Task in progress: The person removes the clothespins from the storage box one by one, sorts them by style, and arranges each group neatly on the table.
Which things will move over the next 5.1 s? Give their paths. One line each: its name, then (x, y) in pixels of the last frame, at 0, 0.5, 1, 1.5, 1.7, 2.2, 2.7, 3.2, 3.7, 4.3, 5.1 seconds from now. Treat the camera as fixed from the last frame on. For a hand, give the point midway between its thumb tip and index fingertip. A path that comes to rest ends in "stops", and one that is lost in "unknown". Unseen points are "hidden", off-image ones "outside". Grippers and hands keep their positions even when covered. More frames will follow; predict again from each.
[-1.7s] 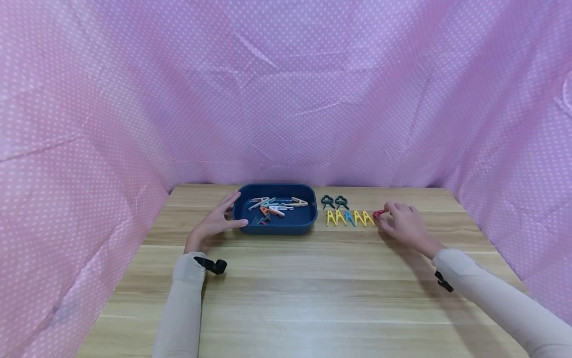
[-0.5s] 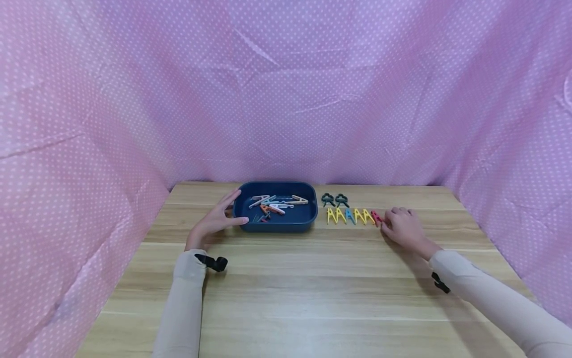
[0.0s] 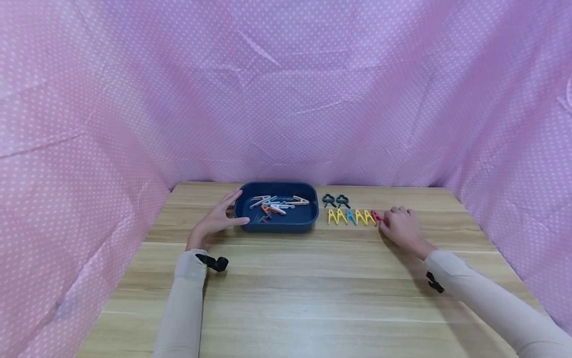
right hand: (387, 226) (386, 224) (372, 214) (340, 201) (325, 198) (296, 201) (287, 206) (285, 207) (286, 209) (288, 213) (293, 216)

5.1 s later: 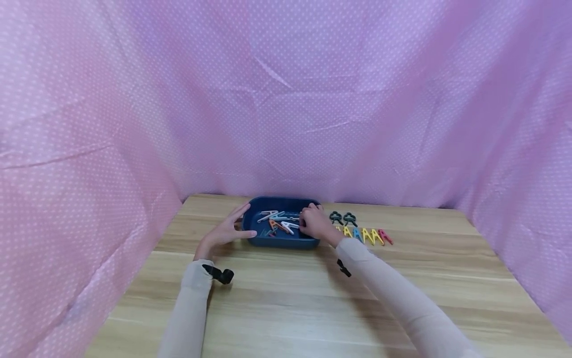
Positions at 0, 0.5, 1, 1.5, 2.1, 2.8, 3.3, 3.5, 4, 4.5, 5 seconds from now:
white clothespin: (290, 227) (291, 223) (291, 221) (290, 213) (313, 218) (337, 230) (348, 241) (349, 245) (350, 249) stops
right hand: (300, 230) (302, 227) (300, 223) (300, 215) (327, 222) (352, 238) (361, 247) (361, 250) (362, 256) (357, 265) (352, 267)

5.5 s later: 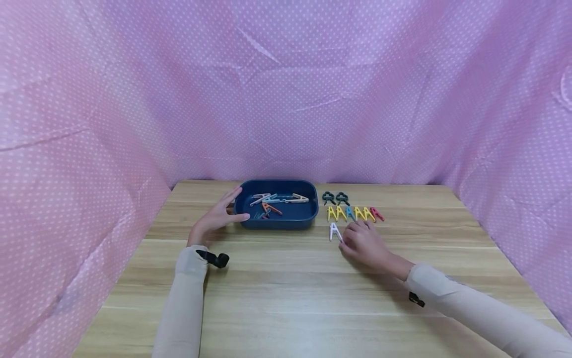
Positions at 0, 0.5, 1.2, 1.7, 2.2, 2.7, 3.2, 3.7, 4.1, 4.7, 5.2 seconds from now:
right hand: (341, 247) (340, 244) (321, 222) (288, 214) (279, 214) (277, 214) (277, 216) (277, 217) (277, 217) (279, 217) (280, 213)

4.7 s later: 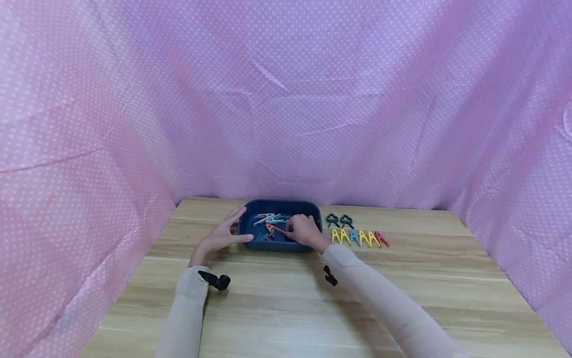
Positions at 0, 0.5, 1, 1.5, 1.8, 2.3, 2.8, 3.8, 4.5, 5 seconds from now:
orange clothespin: (273, 229) (274, 228) (275, 226) (275, 227) (275, 227) (274, 224) (275, 225) (273, 221) (298, 224) (327, 229)
right hand: (283, 236) (285, 232) (285, 231) (285, 231) (285, 230) (285, 228) (285, 228) (285, 226) (313, 230) (344, 235)

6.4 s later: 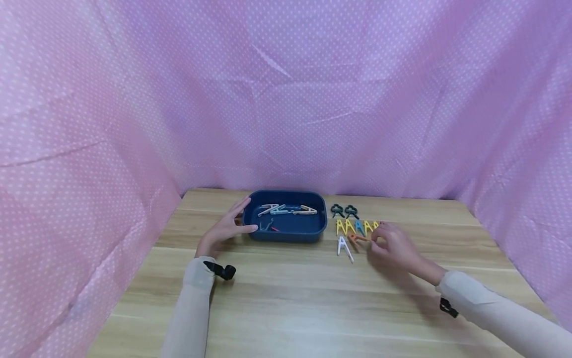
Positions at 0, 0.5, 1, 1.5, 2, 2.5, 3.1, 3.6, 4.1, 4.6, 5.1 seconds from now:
right hand: (373, 245) (372, 252) (368, 257) (365, 260) (364, 259) (363, 259) (359, 255) (349, 247) (333, 232) (314, 216) (300, 213)

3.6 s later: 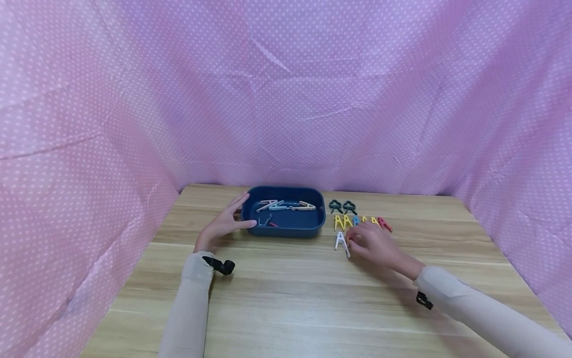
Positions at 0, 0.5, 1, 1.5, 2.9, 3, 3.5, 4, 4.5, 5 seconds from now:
beige clothespin: (306, 206) (306, 206) (306, 206) (306, 206) (302, 208) (302, 208) (303, 212) (303, 214) stops
right hand: (348, 243) (331, 228) (313, 212) (299, 209) (296, 209) (296, 209) (296, 210) (296, 213) stops

